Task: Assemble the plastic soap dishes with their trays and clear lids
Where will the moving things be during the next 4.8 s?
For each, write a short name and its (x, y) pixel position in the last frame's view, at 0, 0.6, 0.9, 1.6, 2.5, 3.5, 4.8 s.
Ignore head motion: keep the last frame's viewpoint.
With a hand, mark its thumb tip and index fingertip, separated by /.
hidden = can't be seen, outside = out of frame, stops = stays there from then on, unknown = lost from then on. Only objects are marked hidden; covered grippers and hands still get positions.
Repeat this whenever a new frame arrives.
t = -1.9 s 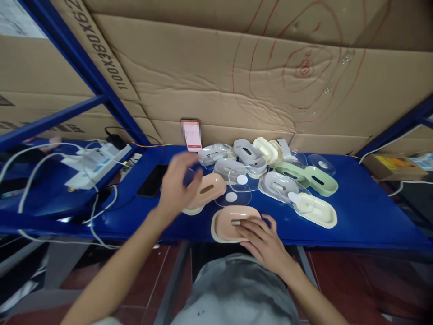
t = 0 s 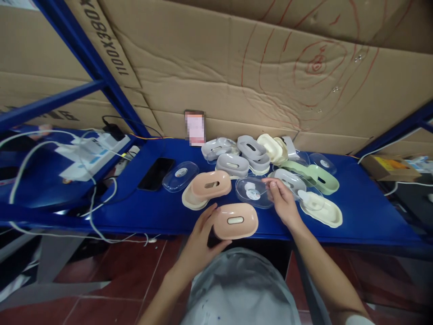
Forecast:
peach soap dish tray: (235, 220) (235, 222) (239, 221) (243, 227) (378, 208) (361, 205) (361, 205)
clear lid with sticker: (254, 192) (235, 218) (238, 219) (242, 223) (385, 207) (363, 202) (363, 202)
peach soap dish tray: (211, 184) (211, 184) (211, 184) (211, 184) (211, 184) (211, 188) (219, 209)
cream soap dish base: (194, 199) (194, 199) (194, 199) (194, 199) (194, 199) (192, 197) (217, 210)
clear lid with sticker: (250, 186) (250, 186) (250, 186) (250, 186) (250, 186) (257, 193) (258, 197)
left hand: (226, 236)/(220, 210) (228, 238)/(225, 211) (230, 237)/(227, 211) (231, 241)/(229, 215) (240, 224)/(245, 203) (207, 213)/(202, 201) (199, 216)/(203, 206)
right hand: (274, 183)/(263, 180) (241, 228)/(233, 207) (244, 243)/(234, 217) (247, 250)/(238, 221) (365, 214)/(394, 206) (256, 212)/(249, 194) (229, 221)/(221, 212)

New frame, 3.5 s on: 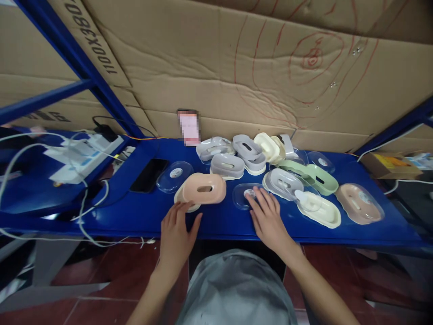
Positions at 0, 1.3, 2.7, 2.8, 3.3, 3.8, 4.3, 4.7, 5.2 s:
peach soap dish tray: (204, 189) (212, 211) (210, 204) (197, 191) (174, 180) stops
cream soap dish base: (185, 199) (211, 213) hidden hidden hidden hidden hidden hidden hidden
clear lid with sticker: (175, 175) (175, 175) (210, 200) (197, 187) (174, 175) stops
gray soap dish tray: (227, 165) (227, 165) (227, 165) (227, 165) (227, 165) (227, 165) (214, 187) (210, 203) (211, 207)
cream soap dish base: hidden (221, 177) (221, 177) (221, 177) (221, 177) (218, 178) (203, 206) (208, 206) (208, 209)
clear lid with sticker: (249, 195) (252, 198) (252, 198) (252, 198) (238, 201) (238, 203) (250, 197) stops
left hand: (200, 215)/(194, 204) (191, 218)/(195, 209) (200, 216)/(199, 202) (191, 205)/(188, 193) (216, 207)/(222, 192) (217, 193)/(221, 181) (204, 221)/(208, 212) (198, 221)/(199, 209) (200, 224)/(201, 214)
right hand: (251, 213)/(243, 195) (222, 223)/(214, 214) (227, 218)/(218, 202) (228, 215)/(222, 197) (237, 209)/(231, 192) (231, 207)/(227, 191) (225, 205)/(220, 185) (224, 216)/(213, 210) (219, 178)/(215, 177)

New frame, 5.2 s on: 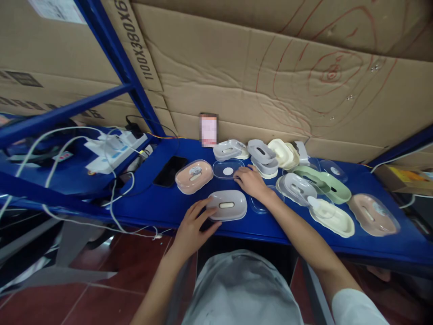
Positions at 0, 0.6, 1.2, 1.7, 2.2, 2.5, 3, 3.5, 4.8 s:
gray soap dish tray: (227, 205) (225, 204) (225, 204) (232, 177) (238, 166) stops
clear lid with sticker: (228, 170) (224, 192) (225, 198) (232, 173) (238, 161) stops
gray soap dish tray: (267, 167) (267, 167) (267, 167) (267, 167) (265, 168) (266, 174) (253, 206) (250, 210) (253, 208)
cream soap dish base: (269, 176) (269, 176) (269, 176) (269, 176) (267, 174) (266, 173) (253, 206) stops
clear lid with sticker: (264, 200) (264, 200) (264, 200) (258, 206) (229, 199) (223, 194) (207, 202) stops
left hand: (216, 220)/(218, 210) (216, 217)/(212, 200) (216, 216)/(214, 198) (233, 194)/(226, 178) (222, 216)/(230, 204) (229, 215)/(237, 206) (237, 222)/(245, 209) (230, 230)/(235, 214) (218, 221)/(221, 203)
right hand: (235, 178)/(231, 177) (232, 189)/(225, 182) (232, 217)/(221, 202) (255, 222)/(254, 200) (257, 174)/(257, 170) (258, 188)/(258, 177) (275, 221)/(256, 213) (257, 226)/(252, 217) (261, 226)/(250, 217)

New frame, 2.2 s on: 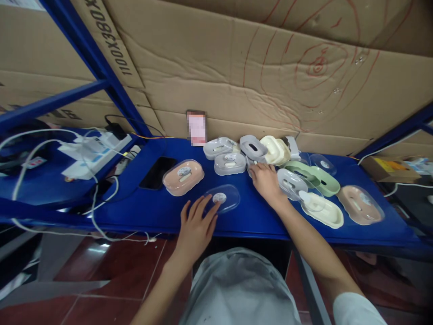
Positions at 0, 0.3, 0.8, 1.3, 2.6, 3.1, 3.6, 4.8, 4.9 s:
gray soap dish tray: (256, 165) (257, 171) (245, 203) (243, 208) (246, 206) (241, 205) (236, 204) (204, 193) (204, 193)
cream soap dish base: (258, 171) (257, 170) (245, 204) (243, 209) (245, 207) hidden hidden hidden hidden
clear lid with sticker: (220, 199) (213, 193) (197, 203) (197, 203) (198, 205) (238, 199) (235, 199) (203, 189) (203, 189)
gray soap dish tray: (253, 147) (253, 147) (253, 147) (253, 147) (253, 147) (253, 147) (253, 147) (253, 158) (254, 165)
left hand: (213, 216)/(222, 203) (221, 215)/(229, 205) (230, 221)/(237, 208) (222, 230)/(226, 213) (210, 222)/(212, 203) (239, 215)/(239, 199) (231, 217)/(235, 199) (208, 207)/(206, 195) (214, 212)/(216, 200)
right hand: (248, 171)/(248, 167) (250, 185)/(250, 175) (267, 217)/(248, 211) (249, 223)/(244, 215) (254, 224)/(243, 215) (248, 222)/(250, 196) (249, 219)/(242, 200) (253, 178)/(250, 168) (255, 180)/(250, 175)

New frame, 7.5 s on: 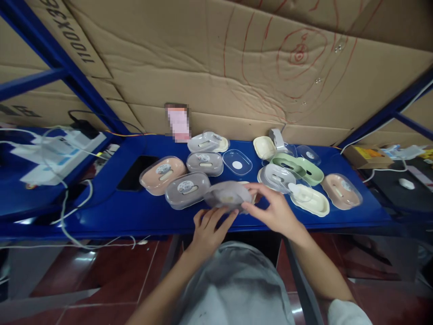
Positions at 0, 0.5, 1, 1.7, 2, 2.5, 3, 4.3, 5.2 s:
gray soap dish tray: (228, 195) (244, 147) (242, 146) (232, 206) (232, 207) (231, 211) (232, 215) (241, 172) (240, 162)
cream soap dish base: (248, 194) (233, 205) (231, 207) (230, 207) (230, 208) (228, 211) (227, 217) hidden hidden
clear lid with sticker: (237, 162) (237, 162) (237, 162) (237, 162) (237, 162) (237, 180) (237, 179) (242, 168) (241, 157)
gray soap dish tray: (279, 178) (279, 178) (279, 178) (279, 178) (279, 178) (279, 178) (279, 178) (279, 178) (239, 206)
cream soap dish base: (262, 178) (262, 178) (262, 178) (262, 178) (262, 178) hidden hidden hidden (240, 208)
clear lid with sticker: (293, 188) (293, 188) (293, 188) (293, 188) (293, 188) (293, 188) (293, 188) (293, 188) (266, 196)
left hand: (228, 219)/(235, 211) (227, 219)/(228, 216) (226, 221)/(227, 221) (225, 223)/(232, 213) (225, 222)/(231, 215) (228, 226)/(227, 220) (227, 231)/(227, 223) (223, 217)/(226, 200) (232, 224)/(232, 203)
right hand: (243, 202)/(242, 187) (237, 175)/(235, 165) (239, 155)/(240, 147) (247, 226)/(236, 217) (244, 194)/(236, 184) (255, 172)/(251, 167) (237, 192)/(236, 175) (249, 189)/(240, 169) (262, 216)/(248, 208)

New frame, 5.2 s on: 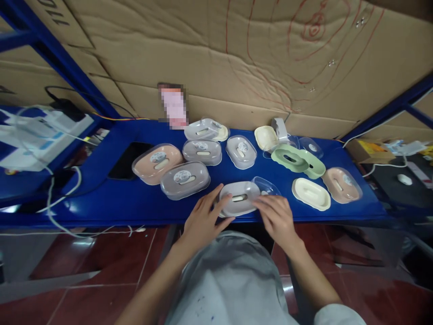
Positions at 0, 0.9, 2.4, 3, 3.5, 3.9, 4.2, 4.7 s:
gray soap dish tray: (239, 198) (235, 200) (231, 199) (226, 199) (224, 197) (231, 200) (232, 201) (232, 198)
clear lid with sticker: (267, 189) (278, 174) (239, 189) (232, 193) (229, 193) (235, 194) stops
left hand: (231, 215)/(231, 195) (226, 217)/(229, 201) (225, 214)/(221, 187) (226, 214)/(221, 187) (226, 213)/(220, 185) stops
right hand: (262, 208)/(248, 200) (258, 212)/(253, 198) (239, 173)/(234, 171) (227, 175)/(226, 179) (227, 202)/(218, 188) (229, 211)/(223, 191) (231, 216)/(224, 195) (233, 212)/(224, 193)

